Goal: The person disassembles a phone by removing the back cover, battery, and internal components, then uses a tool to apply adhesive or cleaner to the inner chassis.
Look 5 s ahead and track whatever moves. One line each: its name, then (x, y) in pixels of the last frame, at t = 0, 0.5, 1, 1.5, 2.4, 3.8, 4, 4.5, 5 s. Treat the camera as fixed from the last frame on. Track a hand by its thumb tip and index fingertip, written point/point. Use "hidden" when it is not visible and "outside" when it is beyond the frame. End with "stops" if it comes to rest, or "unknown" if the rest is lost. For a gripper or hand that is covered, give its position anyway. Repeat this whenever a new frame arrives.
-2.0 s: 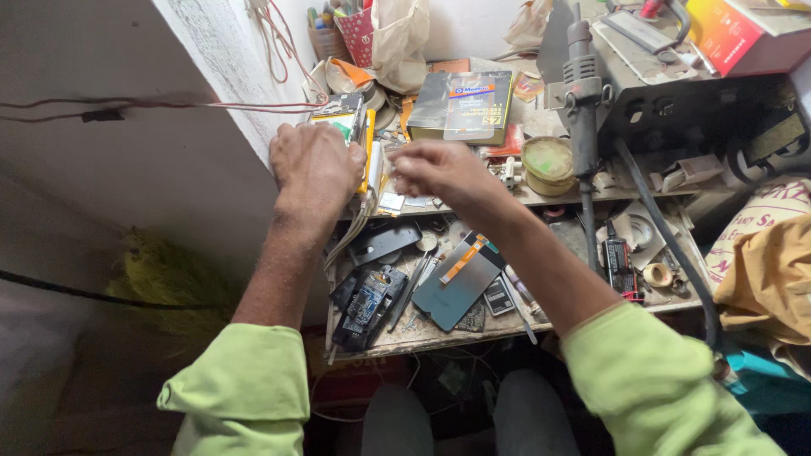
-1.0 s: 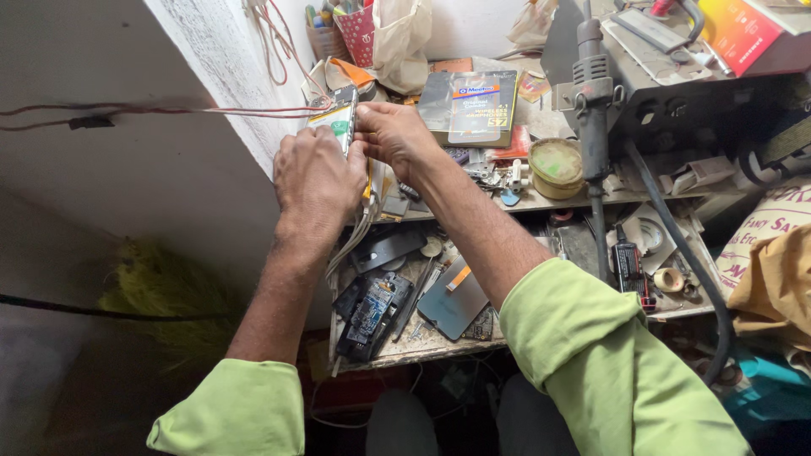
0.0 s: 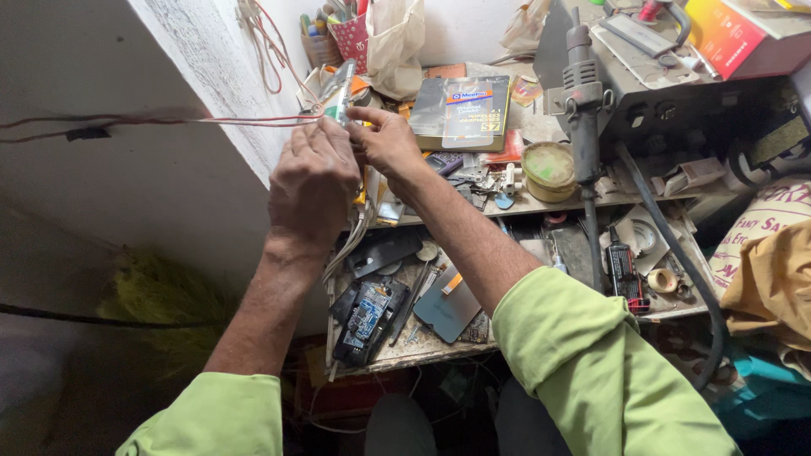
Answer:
smartphone chassis: (337, 108) (420, 155) (513, 392) (537, 437) (476, 436) (491, 432) (490, 433) stops
left hand: (331, 147)/(317, 115) (371, 178)/(378, 182) (472, 412)/(499, 408) outside/(506, 452) outside/(481, 424) outside/(498, 433) outside/(498, 431) (475, 447)/(486, 417) outside/(504, 437)
right hand: (347, 125)/(345, 112) (494, 115)/(443, 124) (560, 352)/(532, 367) (543, 450)/(530, 414) outside/(500, 453) (512, 423)/(506, 410) (510, 424)/(504, 411) (508, 422)/(505, 409) (506, 430)/(503, 414)

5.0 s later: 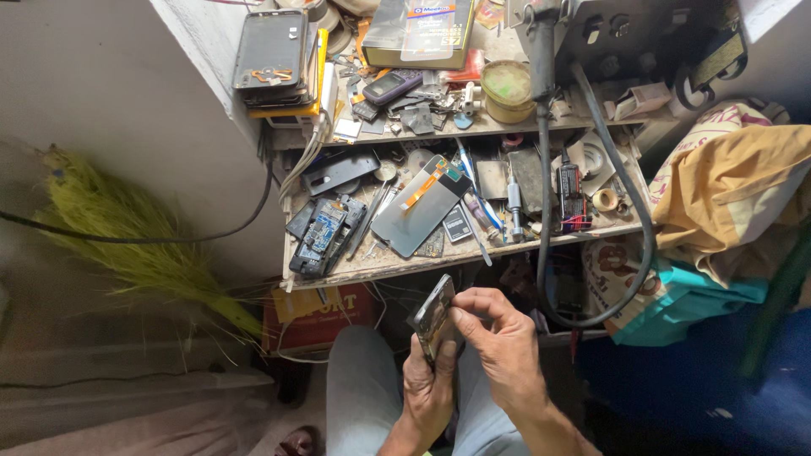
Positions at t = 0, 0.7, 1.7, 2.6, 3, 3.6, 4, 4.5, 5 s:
smartphone chassis: (436, 322) (441, 326) (440, 325) (422, 342) (427, 350) (428, 353) stops
white battery with yellow edges: (441, 336) (446, 340) (449, 341) (427, 353) (430, 362) (432, 365) stops
metal spudger: (475, 234) (475, 234) (475, 234) (484, 269) (524, 307) (531, 326) (508, 317) (530, 343) (529, 346)
left hand: (450, 347)/(454, 325) (453, 352)/(457, 327) (445, 342)/(451, 317) (413, 336)/(427, 313) (419, 345)/(433, 325) (423, 349)/(433, 325) (425, 352)/(435, 329) (421, 351)/(429, 328) (425, 356)/(431, 336)
right hand: (455, 316)/(454, 304) (462, 319)/(462, 311) (470, 303)/(471, 292) (517, 310)/(490, 285) (475, 320)/(474, 314) (467, 321)/(466, 316) (474, 314)/(470, 314) (466, 328)/(465, 315) (468, 329)/(466, 320)

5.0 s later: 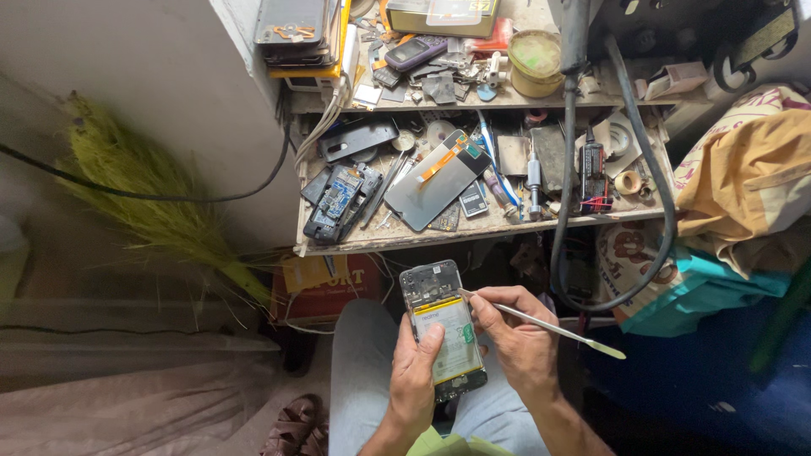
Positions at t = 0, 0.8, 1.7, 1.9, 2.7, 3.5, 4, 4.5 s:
smartphone chassis: (442, 329) (429, 310) (419, 313) (420, 315) (399, 345) (408, 337) (416, 331) (420, 329)
white battery with yellow edges: (447, 339) (435, 323) (534, 165) (523, 153) stops
metal spudger: (542, 324) (511, 345) (559, 203) (546, 162) (554, 280) (517, 146) (487, 166) (490, 158)
left hand: (435, 329)/(442, 310) (398, 307)/(440, 281) (374, 297)/(431, 277) (377, 296)/(435, 281) (379, 342)/(411, 308) (394, 330)/(393, 308) (398, 326)/(396, 303) (399, 321)/(398, 300)
right hand: (480, 304)/(478, 296) (478, 324)/(483, 305) (542, 167)/(561, 167) (528, 151)/(551, 137) (512, 260)/(520, 267) (504, 185)/(522, 220) (477, 189)/(502, 177) (511, 199)/(523, 185)

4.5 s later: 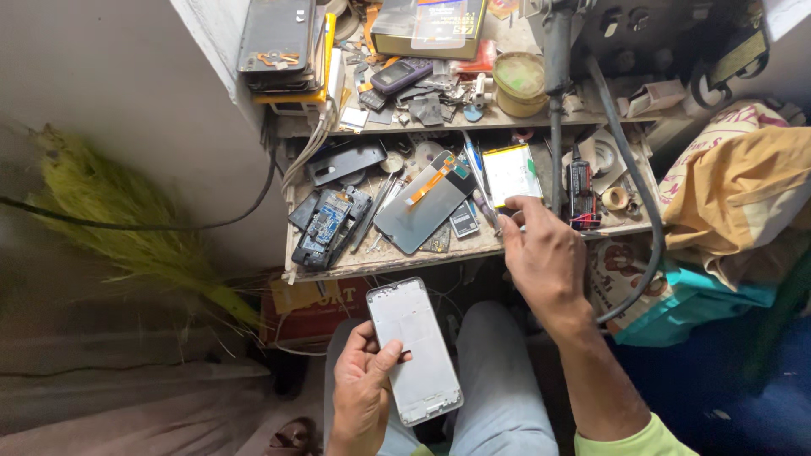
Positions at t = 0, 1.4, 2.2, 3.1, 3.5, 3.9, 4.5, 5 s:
smartphone chassis: (414, 351) (422, 378) (401, 368) (391, 368) (396, 369) (391, 374) (394, 369) (392, 367)
display panel with orange flex cable: (424, 203) (424, 203) (424, 203) (424, 203) (424, 203) (402, 211) outside (431, 4)
left hand: (393, 343)/(391, 321) (386, 352)/(385, 332) (363, 354)/(361, 335) (351, 355)/(348, 336) stops
right hand: (502, 218)/(513, 203) (506, 256)/(511, 247) (509, 194)/(543, 185) (527, 179)/(547, 179) (459, 220)/(412, 175) (448, 207)/(394, 188) (438, 37)/outside (433, 26)/(467, 13)

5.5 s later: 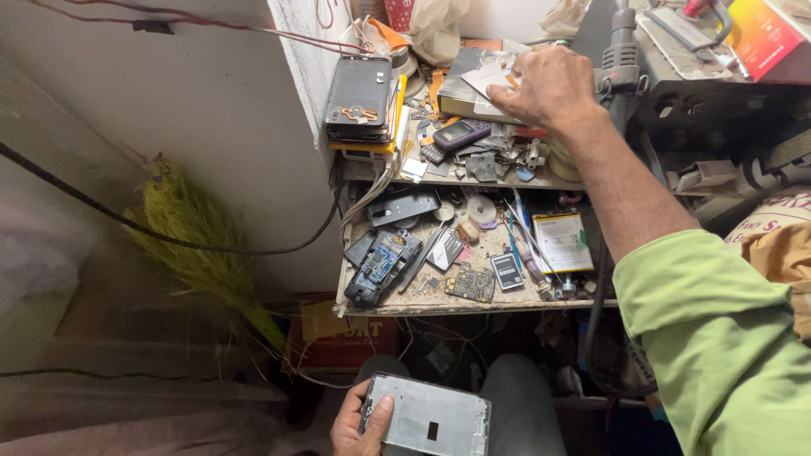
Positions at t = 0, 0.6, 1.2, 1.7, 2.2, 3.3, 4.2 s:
smartphone chassis: (427, 417) (426, 403) (434, 383) (447, 372) (416, 374) (418, 381) (425, 375)
left hand: (387, 398)/(386, 383) (385, 390)/(384, 371) (391, 375)/(387, 358) (399, 368)/(401, 351) (366, 378)/(373, 361) (367, 385)/(368, 369) (376, 380)/(379, 365)
right hand: (490, 91)/(521, 74) (529, 182)/(534, 168) (505, 348)/(501, 329) (502, 373)/(496, 330) (552, 330)/(548, 307) (562, 295)/(578, 289) (540, 261)/(588, 221)

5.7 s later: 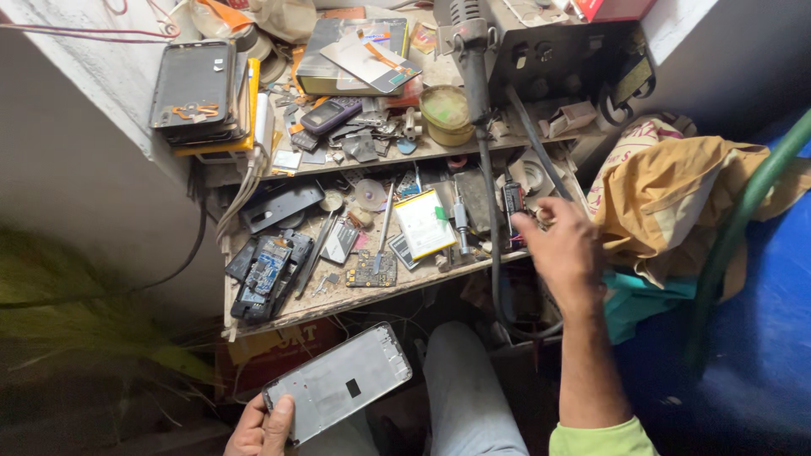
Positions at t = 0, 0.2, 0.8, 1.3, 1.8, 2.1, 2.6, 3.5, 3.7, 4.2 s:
smartphone chassis: (338, 383) (342, 379) (360, 374) (361, 351) (364, 328) (365, 327) (362, 325) (373, 324) stops
craft knife with red and silver handle: hidden hidden hidden hidden (516, 164) (495, 197) (379, 347) (347, 367) (348, 366) (354, 361)
small beige rag: hidden hidden hidden (501, 207) (472, 224) stops
left hand: (285, 402)/(285, 389) (289, 400)/(288, 387) (307, 392)/(307, 375) (315, 368)/(314, 359) (321, 345)/(323, 330) (323, 342)/(326, 325) (321, 342)/(319, 325) (319, 346)/(330, 323) stops
right hand: (518, 216)/(540, 200) (518, 216)/(540, 192) (483, 177)/(493, 172) (493, 172)/(504, 163) (528, 143)/(528, 131) (510, 184)/(513, 199) (378, 350)/(367, 328) (338, 365)/(329, 350) (339, 364)/(330, 348) (346, 362)/(337, 345)

